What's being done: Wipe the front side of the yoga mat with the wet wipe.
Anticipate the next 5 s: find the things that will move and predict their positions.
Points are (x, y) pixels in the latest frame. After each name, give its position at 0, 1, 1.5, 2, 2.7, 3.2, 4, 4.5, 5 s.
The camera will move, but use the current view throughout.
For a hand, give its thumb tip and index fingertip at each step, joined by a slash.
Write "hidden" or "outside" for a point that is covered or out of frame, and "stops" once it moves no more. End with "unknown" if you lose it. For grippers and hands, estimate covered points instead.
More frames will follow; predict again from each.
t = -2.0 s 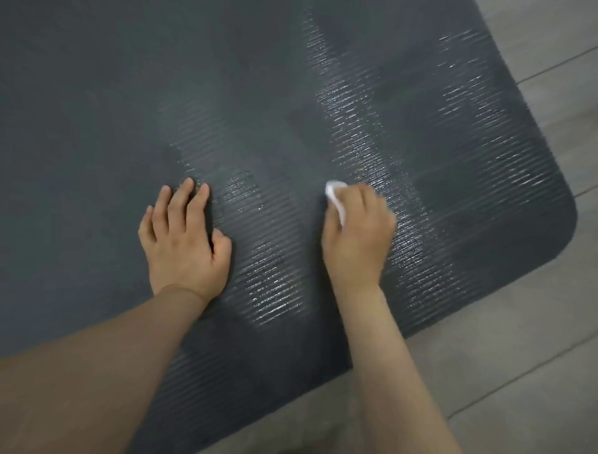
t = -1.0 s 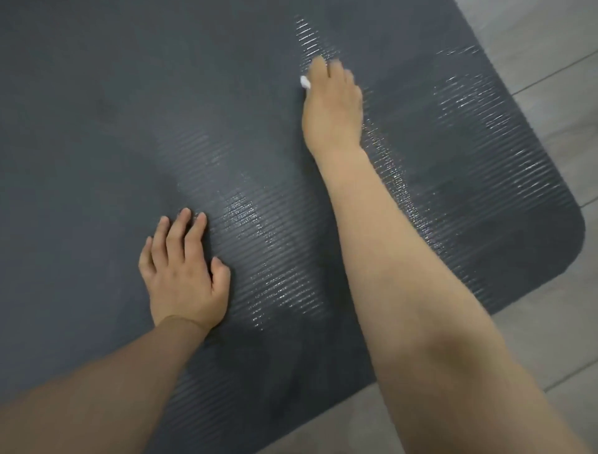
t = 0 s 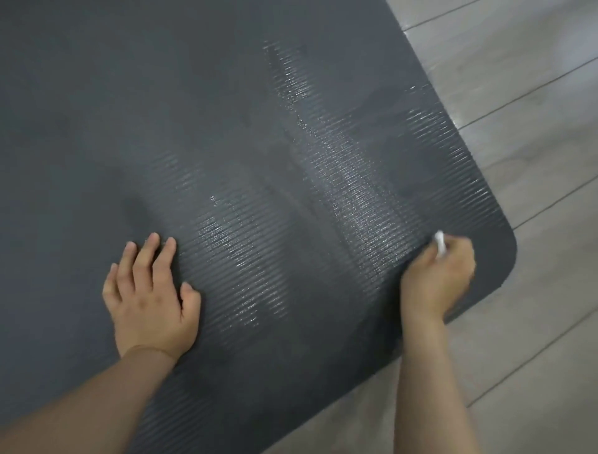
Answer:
crumpled white wet wipe: (440, 243) (504, 246) (495, 188) (371, 63) (388, 100) (272, 74) (272, 75) outside outside
left hand: (183, 283)/(163, 244) (186, 282)/(165, 244) (187, 283)/(164, 245) (187, 283)/(166, 244) (185, 281)/(167, 246) (186, 285)/(171, 246) (81, 60)/(49, 26) (78, 67)/(59, 33) (78, 73)/(63, 40)
right hand: (440, 238)/(437, 246) (500, 246)/(498, 240) (494, 188)/(494, 183) (374, 63)/(373, 62) (383, 98)/(380, 100) (267, 73)/(273, 68) (269, 74)/(276, 72) outside outside

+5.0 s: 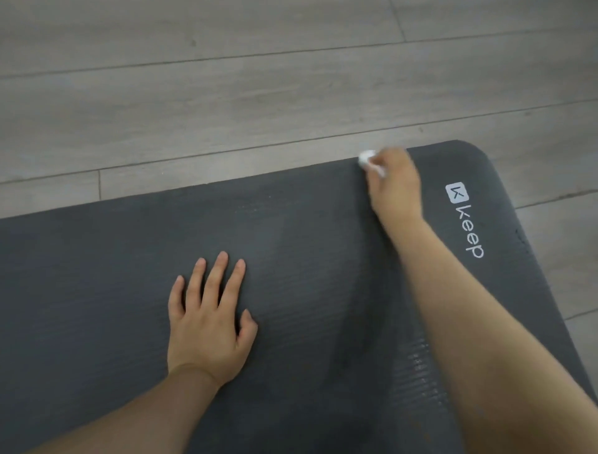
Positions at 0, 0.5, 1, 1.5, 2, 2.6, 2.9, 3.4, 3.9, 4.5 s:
crumpled white wet wipe: (370, 162) (254, 201) (243, 207) (396, 180) (451, 216) (350, 233) (395, 196) (499, 216) (498, 246) (459, 265)
left hand: (242, 311)/(235, 266) (243, 311)/(234, 269) (244, 312)/(233, 268) (244, 309)/(232, 267) (243, 311)/(231, 278) (238, 311)/(227, 274) (239, 311)/(229, 275) (239, 309)/(229, 273) (235, 305)/(232, 270) (240, 361)/(212, 332)
right hand: (372, 168)/(375, 171) (266, 204)/(255, 203) (253, 210)/(250, 210) (394, 180)/(395, 190) (455, 222)/(457, 221) (373, 245)/(364, 239) (405, 206)/(403, 202) (509, 223)/(511, 225) (498, 247)/(507, 248) (465, 270)/(474, 268)

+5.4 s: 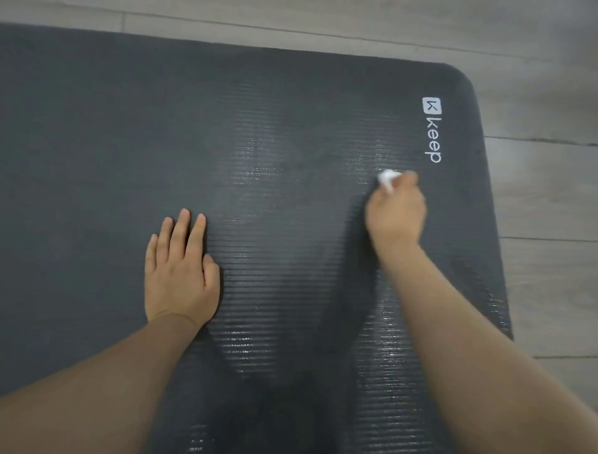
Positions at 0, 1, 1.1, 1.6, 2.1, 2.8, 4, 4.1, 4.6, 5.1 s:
crumpled white wet wipe: (388, 180) (395, 213) (509, 244) (276, 262) (391, 272) (240, 77) (298, 54) (270, 167) (300, 98) (291, 283)
left hand: (205, 254)/(196, 216) (196, 257)/(190, 217) (196, 257)/(188, 217) (194, 255)/(189, 217) (199, 238)/(185, 214) (196, 206)/(186, 170) (194, 202)/(186, 166) (194, 201)/(185, 167) (194, 199)/(187, 166) (253, 208)/(224, 177)
right hand: (391, 190)/(393, 185) (400, 228)/(398, 216) (505, 252)/(511, 256) (292, 270)/(277, 257) (398, 278)/(397, 272) (247, 73)/(259, 78) (301, 60)/(308, 65) (284, 172)/(287, 170) (312, 110)/(314, 110) (314, 286)/(311, 283)

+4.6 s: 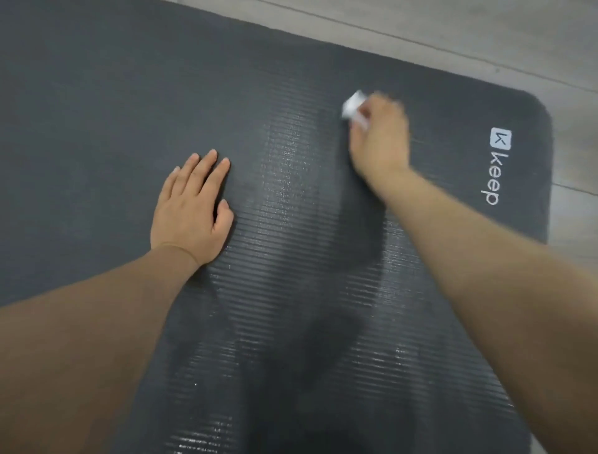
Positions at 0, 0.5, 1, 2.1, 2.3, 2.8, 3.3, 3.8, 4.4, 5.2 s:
crumpled white wet wipe: (355, 108) (309, 308) (358, 131) (459, 96) (430, 313) (456, 268) (498, 198) (533, 85) (547, 122) (529, 267)
left hand: (224, 200)/(223, 161) (283, 219)/(259, 180) (279, 219)/(261, 179) (280, 217)/(261, 174) (279, 217)/(261, 175) (281, 218)/(261, 176) (279, 219)/(260, 177) (281, 218)/(260, 177) stops
right hand: (366, 123)/(367, 122) (332, 316)/(329, 313) (365, 138)/(370, 141) (468, 107)/(471, 110) (444, 317)/(439, 317) (462, 277)/(462, 281) (499, 201)/(501, 211) (537, 81)/(536, 93) (547, 118)/(550, 136) (528, 280)/(530, 282)

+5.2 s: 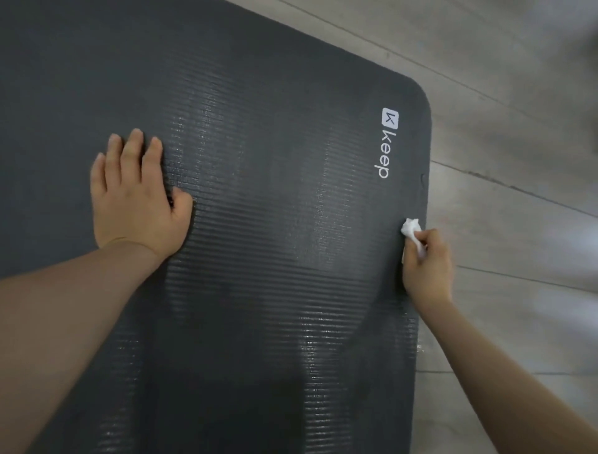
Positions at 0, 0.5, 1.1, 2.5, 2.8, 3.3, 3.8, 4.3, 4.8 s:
crumpled white wet wipe: (412, 232) (402, 256) (95, 282) (61, 264) outside (62, 261) outside (109, 299) outside
left hand: (176, 189)/(148, 142) (175, 177)/(156, 135) outside outside outside outside outside outside outside
right hand: (411, 243)/(413, 245) (400, 267)/(404, 270) (76, 270)/(113, 279) (70, 284)/(79, 283) outside/(11, 247) (63, 287)/(71, 286) outside (94, 313)/(121, 303) outside

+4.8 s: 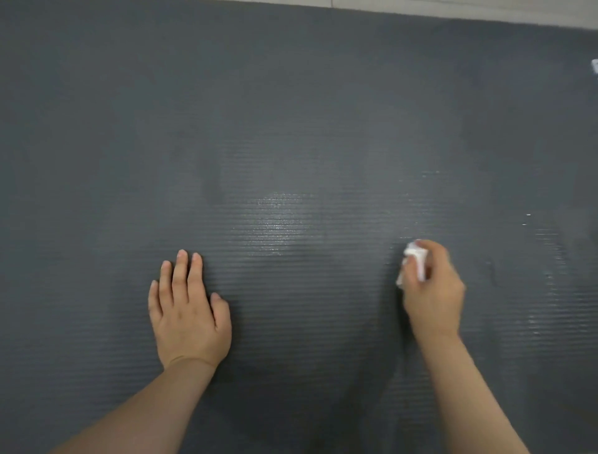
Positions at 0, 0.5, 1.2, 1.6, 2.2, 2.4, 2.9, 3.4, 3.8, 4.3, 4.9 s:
crumpled white wet wipe: (415, 258) (385, 244) (224, 275) (495, 273) (289, 278) (467, 290) (440, 290) (433, 294) (225, 336) (457, 371) (471, 416)
left hand: (210, 294)/(189, 258) (213, 294)/(189, 256) (206, 294)/(188, 256) (210, 294)/(189, 257) (203, 291)/(188, 255) (202, 291)/(188, 255) (199, 367)/(190, 317) (195, 366)/(188, 319) stops
right hand: (413, 260)/(418, 249) (378, 251)/(383, 252) (221, 295)/(222, 299) (489, 279)/(492, 277) (290, 295)/(292, 285) (477, 292)/(486, 295) (438, 297)/(450, 297) (430, 303)/(441, 305) (235, 343)/(237, 333) (462, 367)/(448, 384) (469, 418)/(474, 425)

